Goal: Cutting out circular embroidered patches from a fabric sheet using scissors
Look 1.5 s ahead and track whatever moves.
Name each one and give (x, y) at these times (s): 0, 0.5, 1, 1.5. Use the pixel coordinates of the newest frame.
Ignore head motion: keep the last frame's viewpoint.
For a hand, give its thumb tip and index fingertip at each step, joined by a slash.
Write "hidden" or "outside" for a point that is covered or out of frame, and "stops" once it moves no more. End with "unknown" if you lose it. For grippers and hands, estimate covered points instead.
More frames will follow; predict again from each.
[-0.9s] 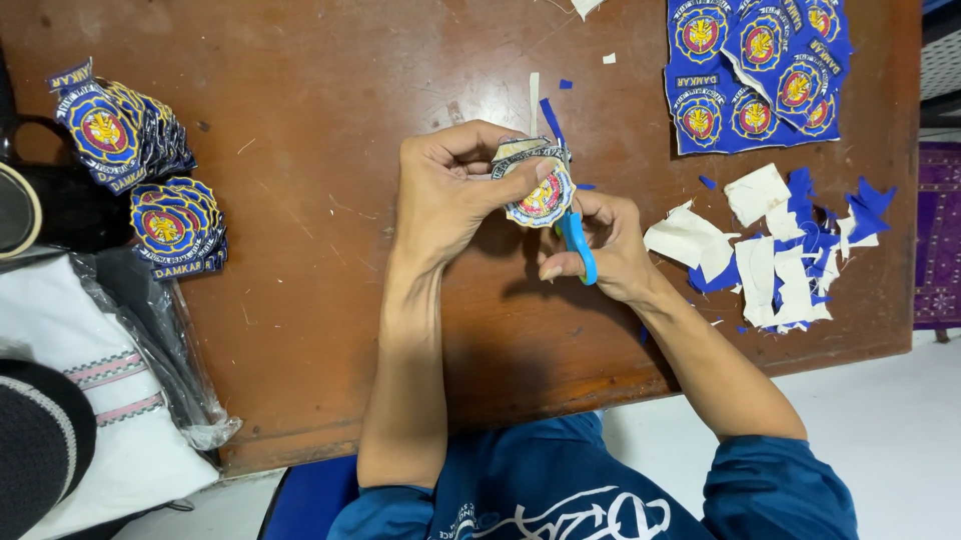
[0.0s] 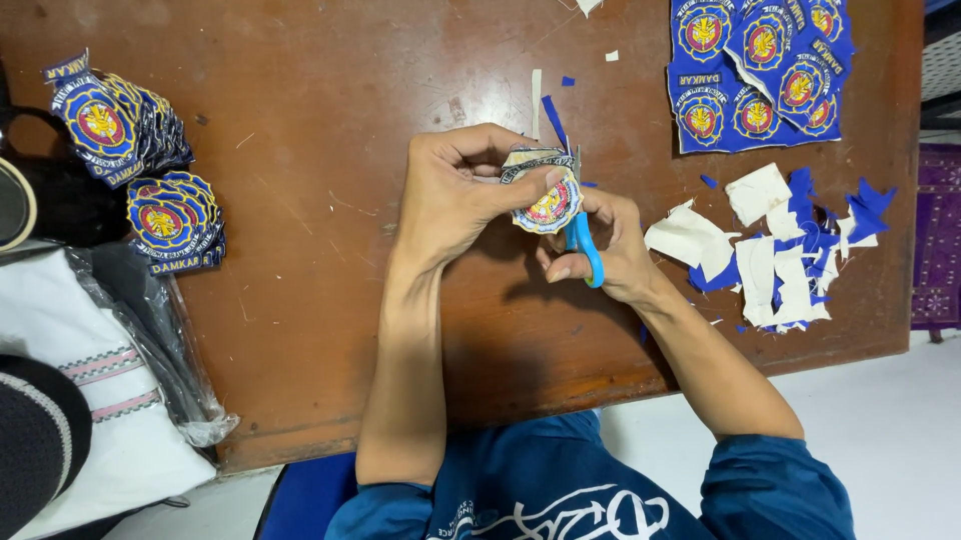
left hand: (569, 177)/(554, 149) (566, 173)/(549, 146) (559, 180)/(546, 154) (551, 182)/(534, 173)

